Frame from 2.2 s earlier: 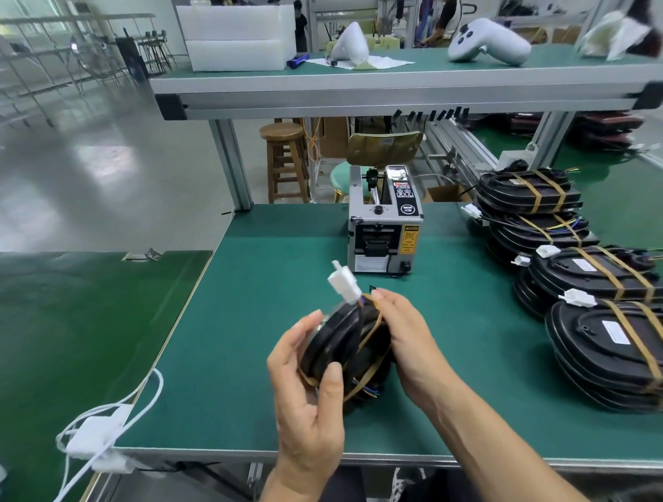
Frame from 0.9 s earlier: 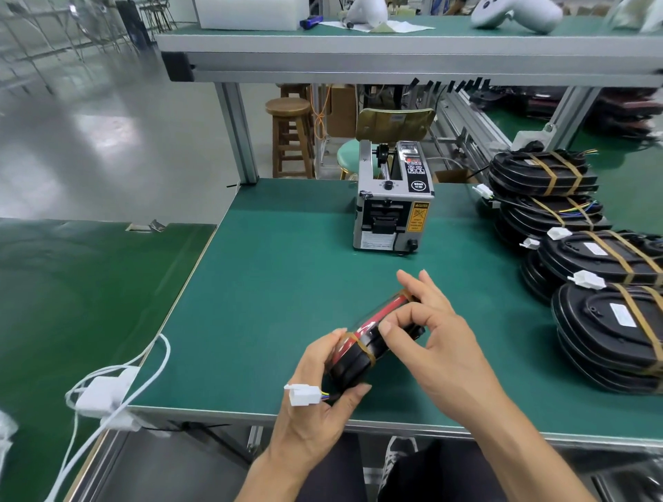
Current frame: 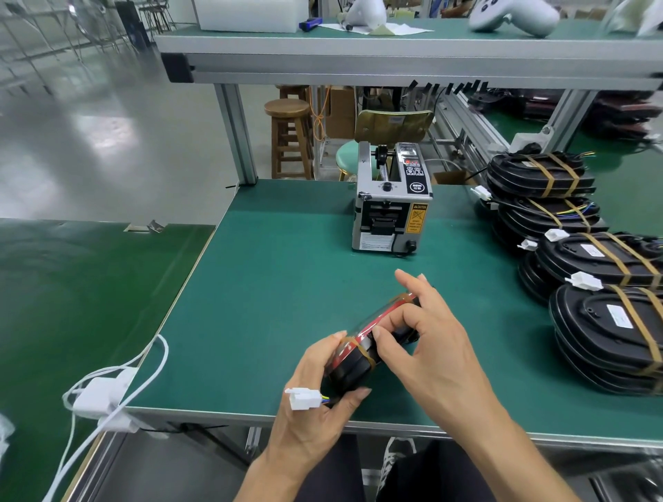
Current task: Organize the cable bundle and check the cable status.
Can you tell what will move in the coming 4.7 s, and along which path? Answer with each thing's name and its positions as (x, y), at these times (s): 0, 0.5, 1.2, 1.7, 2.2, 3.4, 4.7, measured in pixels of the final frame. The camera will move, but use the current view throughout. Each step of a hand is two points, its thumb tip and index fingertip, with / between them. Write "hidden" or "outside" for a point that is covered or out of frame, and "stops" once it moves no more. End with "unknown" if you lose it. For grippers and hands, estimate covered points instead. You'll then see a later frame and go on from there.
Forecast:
right hand: (375, 331)/(381, 345) (377, 336)/(387, 348) (379, 340)/(387, 349) (378, 339)/(383, 348) (398, 321)/(396, 315) (363, 331)/(378, 293) (388, 220)/(390, 218)

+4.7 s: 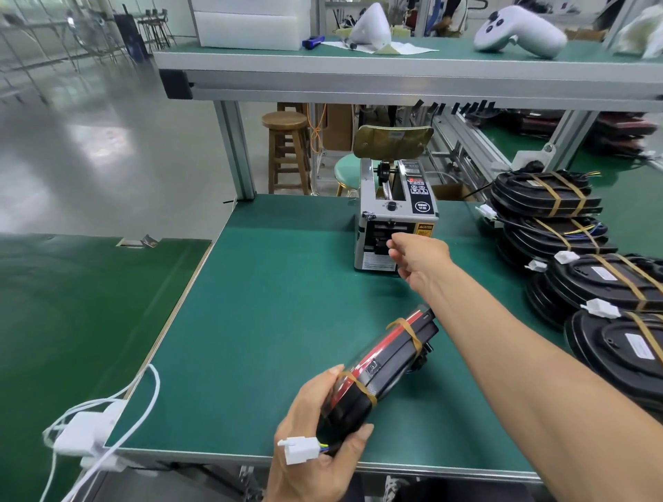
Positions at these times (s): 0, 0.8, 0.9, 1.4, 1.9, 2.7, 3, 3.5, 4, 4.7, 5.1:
small piece of black tape: hidden hidden hidden (430, 281) (427, 310) (422, 311) (422, 311) (423, 311) (423, 312) (422, 311) hidden
right hand: (393, 240)/(395, 238) (364, 257)/(367, 259) (367, 265)/(369, 267) (434, 279)/(436, 288) (428, 311)/(429, 314) (423, 312)/(430, 321) (425, 309)/(432, 321) (426, 309)/(431, 317) (426, 311)/(435, 323) (422, 312)/(429, 313) (425, 300)/(426, 316)

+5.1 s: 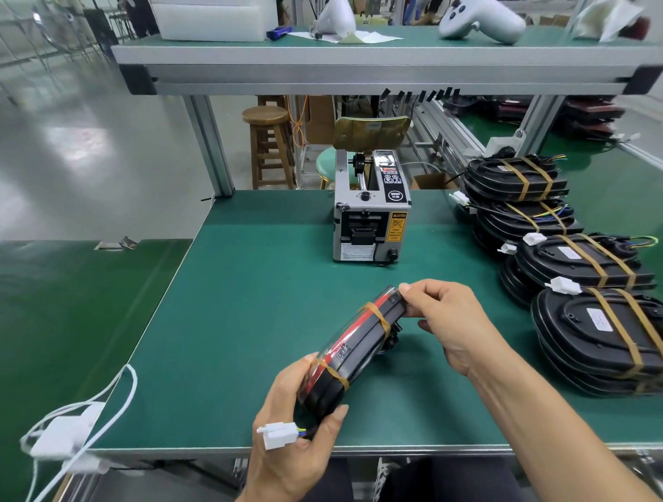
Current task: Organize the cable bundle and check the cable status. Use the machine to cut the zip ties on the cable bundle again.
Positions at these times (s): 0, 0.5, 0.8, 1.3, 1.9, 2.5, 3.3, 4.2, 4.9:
black oval lamp assembly with rubber bands and white connector: (352, 351) (348, 350) (344, 341) (339, 340) (338, 338) (337, 336) (335, 335) (334, 337) (330, 341)
small piece of black tape: hidden hidden hidden hidden hidden hidden hidden (372, 243) (403, 269)
left hand: (339, 408)/(311, 351) (339, 406)/(311, 349) (315, 404)/(281, 337) (334, 333)/(326, 315) (331, 338)/(325, 317) (330, 340)/(325, 315) (327, 338)/(323, 316) (328, 340)/(321, 312) (317, 337)/(314, 312)
right hand: (398, 287)/(399, 302) (378, 300)/(383, 296) (374, 295)/(374, 298) (368, 266)/(380, 299) (374, 234)/(372, 226) (366, 226)/(366, 224) (367, 230)/(364, 225) (371, 253)/(372, 254) (414, 275)/(405, 278)

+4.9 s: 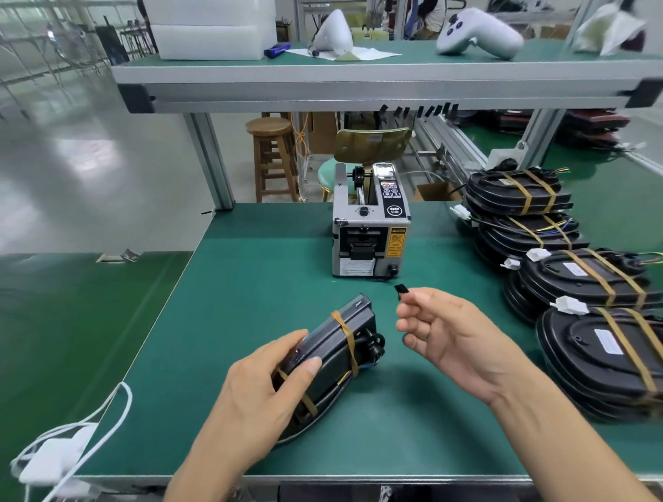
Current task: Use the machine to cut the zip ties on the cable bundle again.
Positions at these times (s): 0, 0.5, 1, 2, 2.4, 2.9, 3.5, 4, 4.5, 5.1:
black oval lamp assembly with rubber bands and white connector: (326, 364) (324, 364) (345, 346) (344, 353) (340, 362) (334, 364) (340, 362) (343, 364) stops
small piece of black tape: (401, 290) (410, 281) (396, 248) (345, 278) (325, 297) (319, 309) (327, 307) (317, 305) stops
small piece of black tape: hidden hidden hidden hidden hidden hidden hidden (367, 311) (355, 332) (355, 332)
left hand: (312, 361)/(310, 333) (311, 364)/(304, 337) (315, 370)/(312, 333) (312, 302)/(319, 313) (310, 312)/(309, 301) (313, 317)/(312, 312) (317, 315)/(318, 315) (308, 316)/(310, 318) stops
right hand: (412, 296)/(403, 299) (411, 309)/(410, 290) (387, 288)/(398, 257) (352, 325)/(354, 283) (347, 321)/(334, 303) (338, 322)/(330, 313) (347, 316)/(343, 313) (367, 312)/(379, 327) (361, 330)/(366, 340) (365, 332)/(366, 338)

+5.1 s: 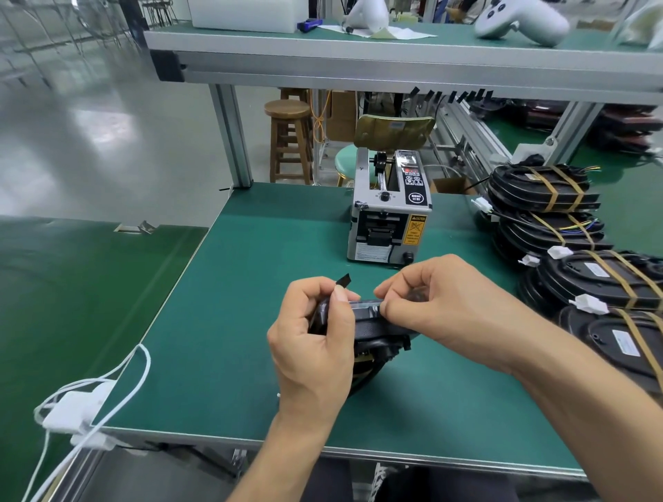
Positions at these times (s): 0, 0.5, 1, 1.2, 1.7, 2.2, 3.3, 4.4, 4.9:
small piece of black tape: (344, 281) (342, 280) (343, 280) (341, 280) (337, 279) (339, 279) (334, 278) (330, 281) (343, 286)
small piece of black tape: (375, 309) (373, 310) (374, 310) (373, 310) (369, 307) (374, 308) (368, 270) (347, 280) (353, 278)
left hand: (333, 289)/(336, 292) (331, 289)/(336, 292) (333, 288)/(336, 291) (330, 289)/(335, 292) (325, 287)/(330, 291) (328, 288)/(333, 292) (323, 287)/(329, 290) (319, 290)/(324, 293) (335, 296)/(338, 291)
right hand: (385, 310)/(385, 317) (382, 309)/(384, 317) (386, 308)/(381, 313) (385, 307)/(379, 310) (380, 307)/(385, 313) (376, 302)/(378, 312) (378, 273)/(373, 274) (363, 274)/(359, 287) (357, 269)/(359, 284)

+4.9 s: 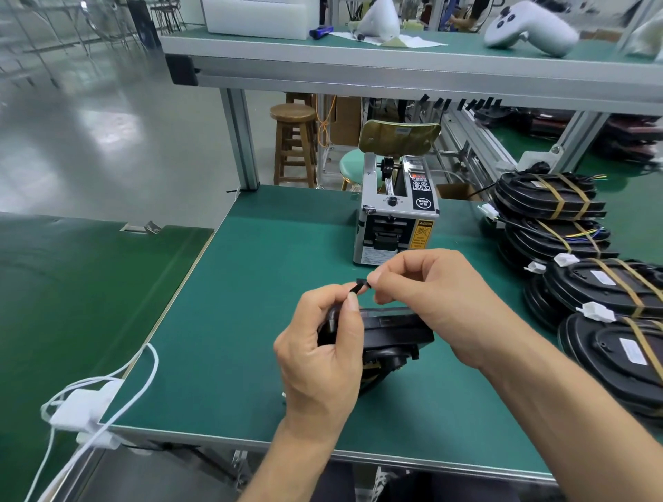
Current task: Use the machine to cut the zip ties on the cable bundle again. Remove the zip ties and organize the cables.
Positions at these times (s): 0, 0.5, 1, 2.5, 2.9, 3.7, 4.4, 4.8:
black oval lamp assembly with rubber bands and white connector: (374, 345) (365, 340) (366, 343) (362, 344) stops
small piece of black tape: (354, 289) (342, 284) (345, 284) (342, 284) (343, 283) (338, 281) stops
small piece of black tape: (364, 282) (384, 290) (377, 315) (372, 316) stops
left hand: (346, 299)/(349, 294) (333, 293)/(337, 294) (333, 294)/(337, 296) (330, 293)/(335, 296) stops
right hand: (367, 272)/(370, 287) (391, 282)/(396, 297) (384, 309)/(391, 320) (381, 309)/(390, 322) (382, 310)/(392, 321) (380, 293)/(392, 300) (361, 309)/(374, 287) (387, 279)/(385, 277)

